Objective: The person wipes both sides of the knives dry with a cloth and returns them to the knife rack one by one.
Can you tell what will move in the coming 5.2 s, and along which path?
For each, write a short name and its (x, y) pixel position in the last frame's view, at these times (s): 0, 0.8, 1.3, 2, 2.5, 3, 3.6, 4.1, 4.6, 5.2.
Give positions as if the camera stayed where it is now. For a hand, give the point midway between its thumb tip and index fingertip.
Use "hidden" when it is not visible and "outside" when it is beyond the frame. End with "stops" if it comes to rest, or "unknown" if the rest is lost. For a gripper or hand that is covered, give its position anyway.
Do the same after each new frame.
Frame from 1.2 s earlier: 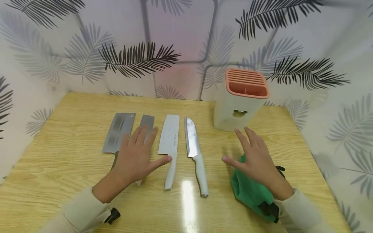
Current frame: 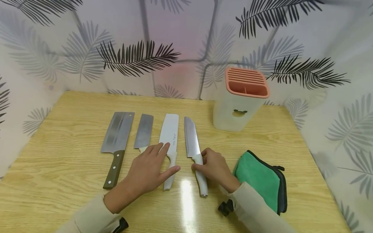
white-handled steel santoku knife: (194, 151) (190, 147) (186, 142) (182, 140) (176, 134) (175, 136) (175, 136) (183, 139) (182, 136) (185, 135)
green cloth with black trim: (261, 180) (261, 180) (261, 180) (261, 180) (261, 180) (258, 189) (256, 188) (227, 154) (179, 153) (176, 145)
left hand: (175, 152) (181, 162) (189, 172) (191, 166) (185, 162) (183, 163) (184, 162) (189, 165) stops
right hand: (196, 159) (190, 159) (185, 155) (182, 152) (225, 160) (258, 170) (250, 171) (220, 138) (180, 143) (177, 131)

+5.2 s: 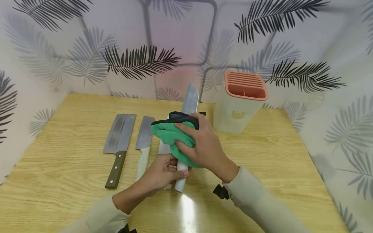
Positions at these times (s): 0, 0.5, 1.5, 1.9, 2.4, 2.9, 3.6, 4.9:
white-handled steel santoku knife: (186, 136) (191, 145) (188, 140) (190, 139) (191, 141) (191, 141) (190, 138) (189, 119)
green cloth with black trim: (178, 137) (194, 114) (179, 129) (182, 126) (196, 105) (187, 126) (185, 135) (182, 143)
left hand: (189, 163) (192, 171) (190, 163) (192, 164) (192, 170) (192, 164) (191, 157) (185, 152)
right hand: (178, 131) (193, 106) (181, 130) (186, 122) (196, 100) (189, 121) (192, 139) (183, 142)

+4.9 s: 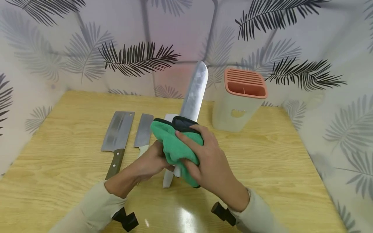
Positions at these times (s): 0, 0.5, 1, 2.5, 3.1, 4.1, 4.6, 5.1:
white-handled steel santoku knife: (188, 117) (193, 134) (195, 142) (185, 122) (193, 132) (193, 134) (187, 137) (188, 125)
green cloth with black trim: (180, 148) (205, 111) (224, 97) (194, 156) (209, 130) (213, 135) (204, 130) (200, 142)
left hand: (184, 151) (189, 163) (187, 168) (185, 145) (191, 154) (192, 157) (188, 159) (188, 149)
right hand: (181, 141) (204, 102) (223, 88) (193, 142) (215, 116) (215, 115) (206, 117) (200, 132)

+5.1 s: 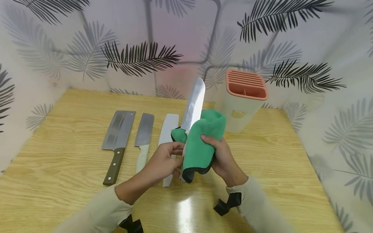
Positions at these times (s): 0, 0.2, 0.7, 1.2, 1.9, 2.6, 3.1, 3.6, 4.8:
white-handled steel santoku knife: (189, 126) (189, 123) (184, 120) (191, 122) (197, 124) (195, 134) (191, 123) (182, 117) (187, 118)
green cloth with black trim: (201, 142) (200, 146) (194, 161) (198, 171) (197, 145) (219, 100) (208, 117) (198, 142) (208, 184)
left hand: (189, 149) (187, 147) (185, 143) (188, 146) (190, 148) (187, 157) (187, 147) (184, 138) (186, 140)
right hand: (201, 132) (198, 138) (191, 156) (197, 162) (198, 130) (221, 94) (207, 106) (193, 133) (205, 169)

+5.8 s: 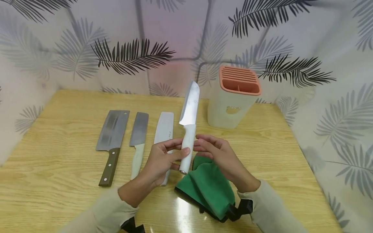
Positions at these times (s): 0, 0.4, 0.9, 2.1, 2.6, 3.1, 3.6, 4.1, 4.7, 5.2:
white-handled steel santoku knife: (189, 122) (191, 125) (193, 122) (209, 126) (210, 134) (210, 138) (207, 143) (208, 144) (204, 132) (202, 119)
left hand: (189, 143) (191, 146) (185, 143) (171, 140) (168, 138) (169, 133) (176, 142) (173, 143) (177, 142) (181, 139)
right hand: (198, 137) (190, 138) (193, 136) (219, 133) (222, 135) (222, 138) (220, 141) (221, 141) (249, 101) (237, 94)

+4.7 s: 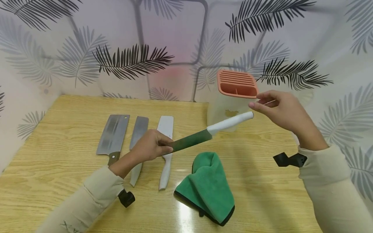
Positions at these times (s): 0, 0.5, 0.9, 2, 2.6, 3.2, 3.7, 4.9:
white-handled steel santoku knife: (203, 135) (201, 122) (198, 111) (199, 95) (251, 29) (253, 35) (254, 39) (241, 67)
left hand: (176, 146) (180, 142) (183, 138) (191, 133) (188, 141) (188, 147) (186, 144) (185, 140)
right hand: (247, 104) (235, 96) (215, 90) (198, 77) outside unknown

